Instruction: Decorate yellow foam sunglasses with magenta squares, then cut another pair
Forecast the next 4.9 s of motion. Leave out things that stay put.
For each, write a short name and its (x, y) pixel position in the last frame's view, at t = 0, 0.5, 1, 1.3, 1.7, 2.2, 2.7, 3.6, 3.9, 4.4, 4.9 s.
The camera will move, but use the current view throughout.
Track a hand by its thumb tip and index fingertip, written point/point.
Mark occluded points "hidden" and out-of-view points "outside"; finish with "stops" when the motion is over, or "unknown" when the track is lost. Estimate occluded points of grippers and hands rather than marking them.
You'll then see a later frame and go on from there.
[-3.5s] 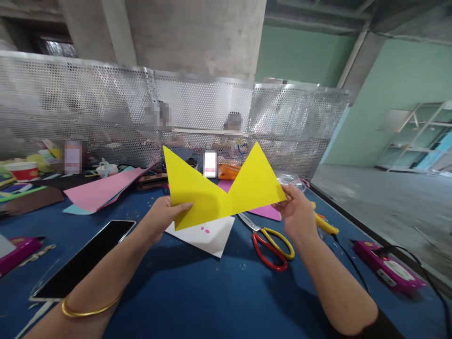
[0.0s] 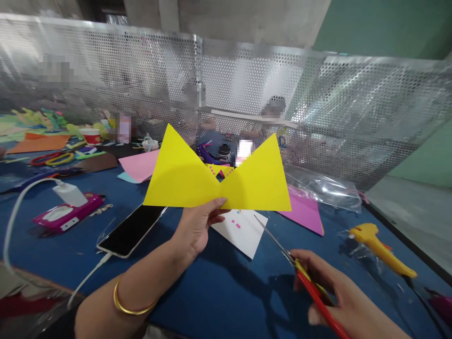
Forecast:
large yellow foam sheet: (210, 188) (214, 191) (221, 196) (222, 199) (221, 198) (219, 196) (220, 196) (221, 197) (221, 196) (225, 199) (225, 199)
red and yellow handled scissors: (300, 273) (287, 258) (289, 255) (289, 255) (288, 254) (289, 254) (289, 254) (287, 254) (287, 256) (283, 256) (280, 259)
left hand: (224, 199)/(217, 186) (228, 202)/(222, 193) (234, 208)/(229, 202) (235, 209)/(230, 202) (235, 208)/(229, 198) (234, 208)/(225, 196) (233, 208)/(227, 197) (233, 208)/(229, 202) (233, 208)/(229, 201) (240, 213)/(235, 206) (239, 214)/(236, 207)
right hand: (304, 309)/(285, 257) (278, 279)/(264, 239) (281, 273)/(265, 241) (281, 272)/(266, 249) (280, 271)/(265, 246) (285, 277)/(268, 240) (283, 276)/(267, 242) (279, 269)/(263, 249) (278, 271)/(264, 254) (275, 277)/(264, 255) (271, 273)/(263, 267)

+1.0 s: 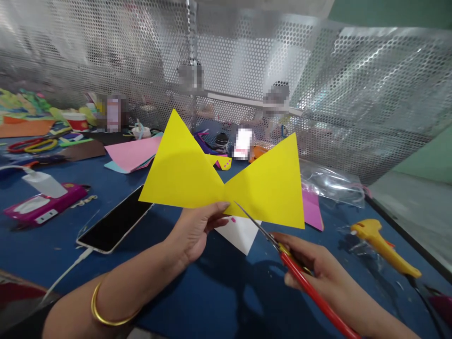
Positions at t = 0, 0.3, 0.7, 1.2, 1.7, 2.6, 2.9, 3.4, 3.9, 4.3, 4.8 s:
red and yellow handled scissors: (288, 260) (288, 260) (287, 258) (287, 258) (287, 259) (284, 259) (285, 261) (280, 260) (276, 263) (275, 263) (273, 266)
left hand: (228, 203)/(223, 195) (229, 203)/(224, 196) (229, 202)/(223, 191) (227, 202)/(219, 188) (227, 203)/(221, 190) (227, 203)/(223, 195) (227, 202)/(223, 194) (234, 208)/(228, 200) (233, 209)/(230, 202) (231, 201)/(226, 195) (237, 207)/(231, 202)
right hand: (277, 275)/(260, 239) (277, 274)/(261, 247) (276, 272)/(261, 244) (281, 279)/(264, 237) (278, 278)/(263, 239) (274, 270)/(257, 246) (273, 273)/(259, 252) (270, 278)/(259, 253) (265, 274)/(257, 266) (263, 275)/(254, 256) (260, 271)/(253, 257)

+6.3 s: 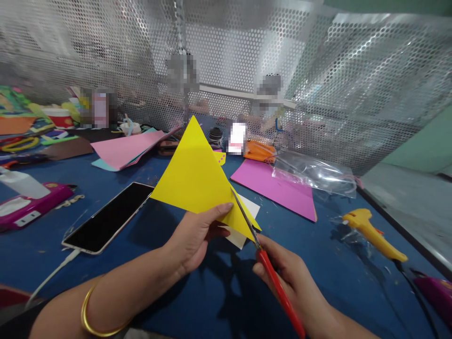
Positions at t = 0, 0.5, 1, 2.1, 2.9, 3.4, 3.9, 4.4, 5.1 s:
large yellow foam sheet: (197, 180) (199, 182) (197, 181) (206, 186) (209, 188) (212, 190) (212, 192) (211, 191) (220, 198)
red and yellow handled scissors: (266, 261) (267, 261) (267, 261) (268, 263) (267, 262) (266, 258) (266, 259) (268, 259) (268, 252)
left hand: (231, 204)/(228, 201) (230, 204)/(227, 201) (230, 204)/(227, 203) (241, 213)/(237, 212) (245, 217)/(241, 216) (246, 221)/(243, 218) (246, 221)/(241, 218) (244, 220)/(241, 217) (249, 232)/(247, 223)
right hand: (251, 263)/(244, 251) (251, 266)/(244, 245) (255, 269)/(245, 253) (252, 260)/(239, 243) (251, 260)/(239, 241) (252, 259)/(240, 236) (249, 259)/(241, 241) (255, 261)/(242, 241) (257, 254)/(243, 236)

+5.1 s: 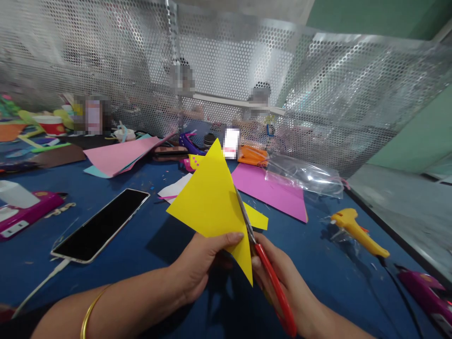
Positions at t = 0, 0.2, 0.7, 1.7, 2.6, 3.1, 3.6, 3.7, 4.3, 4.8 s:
large yellow foam sheet: (213, 202) (213, 203) (218, 198) (218, 230) (218, 235) (219, 237) (222, 243) (222, 244) (223, 248) (223, 251)
red and yellow handled scissors: (260, 253) (260, 254) (269, 249) (269, 247) (267, 250) stops
left hand: (242, 234)/(240, 227) (242, 233)/(240, 226) (246, 252)/(248, 246) (211, 200)/(214, 196) (216, 209)/(217, 202) (216, 210)/(219, 202) (220, 216)/(224, 209) (220, 216)/(224, 209) (223, 220)/(225, 213) (225, 221)/(228, 215)
right hand: (249, 255)/(237, 239) (246, 254)/(235, 237) (256, 250)/(242, 231) (259, 262)/(242, 236) (254, 262)/(241, 239) (254, 260)/(240, 245) (253, 256)/(240, 246) (252, 259)/(239, 248) (251, 258)/(238, 239) (249, 258)/(240, 239)

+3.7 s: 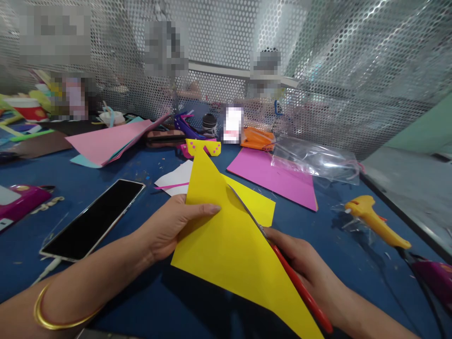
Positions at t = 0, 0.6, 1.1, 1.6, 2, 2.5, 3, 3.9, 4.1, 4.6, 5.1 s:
large yellow foam sheet: (225, 241) (227, 245) (226, 250) (216, 215) (198, 185) (204, 191) (227, 216) (233, 209) (203, 171) (206, 169) (193, 150)
smaller yellow foam offcut: (258, 204) (258, 204) (258, 204) (258, 204) (258, 204) (258, 204) (258, 204) (258, 204) (258, 204) (226, 201) (245, 188)
red and yellow handled scissors: (279, 255) (277, 255) (275, 253) (310, 226) (320, 229) (378, 316) stops
left hand: (221, 210)/(226, 201) (225, 214)/(228, 206) (228, 216)/(231, 208) (206, 193)/(211, 185) (188, 174)/(189, 162) (194, 177)/(192, 162) (196, 175)/(197, 168) (209, 189)/(209, 178) (181, 170)/(183, 161) (180, 168)/(185, 159) (163, 155)/(167, 144)
right hand: (260, 258)/(245, 245) (258, 256)/(243, 234) (256, 256)/(244, 234) (305, 211)/(277, 208) (307, 219)/(314, 208) (290, 231)/(293, 202) (274, 188)/(271, 186) (290, 175)/(276, 182) (263, 200)/(259, 188) (230, 222)/(230, 212) (264, 195)/(257, 191)

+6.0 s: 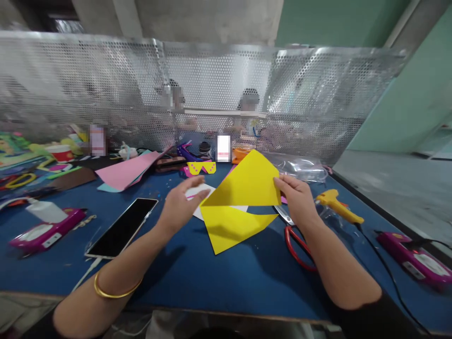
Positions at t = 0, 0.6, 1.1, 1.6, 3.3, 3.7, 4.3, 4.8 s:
large yellow foam sheet: (230, 227) (230, 227) (230, 227) (228, 223) (219, 200) (229, 205) (235, 206) (228, 219)
smaller yellow foam offcut: (247, 185) (177, 178) (156, 175) (157, 179) (153, 191) stops
left hand: (210, 193)/(205, 181) (158, 173)/(159, 175) (143, 174)/(146, 175) (147, 174)/(147, 174) (215, 208)/(213, 201) (223, 212)/(222, 207) (237, 221)/(234, 217) (229, 237)/(228, 234)
right hand: (273, 178)/(270, 183) (257, 185)/(253, 193) (256, 188)/(252, 196) (257, 208)/(259, 204) (285, 168)/(267, 179) (262, 184)/(256, 183) (262, 186)/(260, 181) (258, 252)/(238, 239)

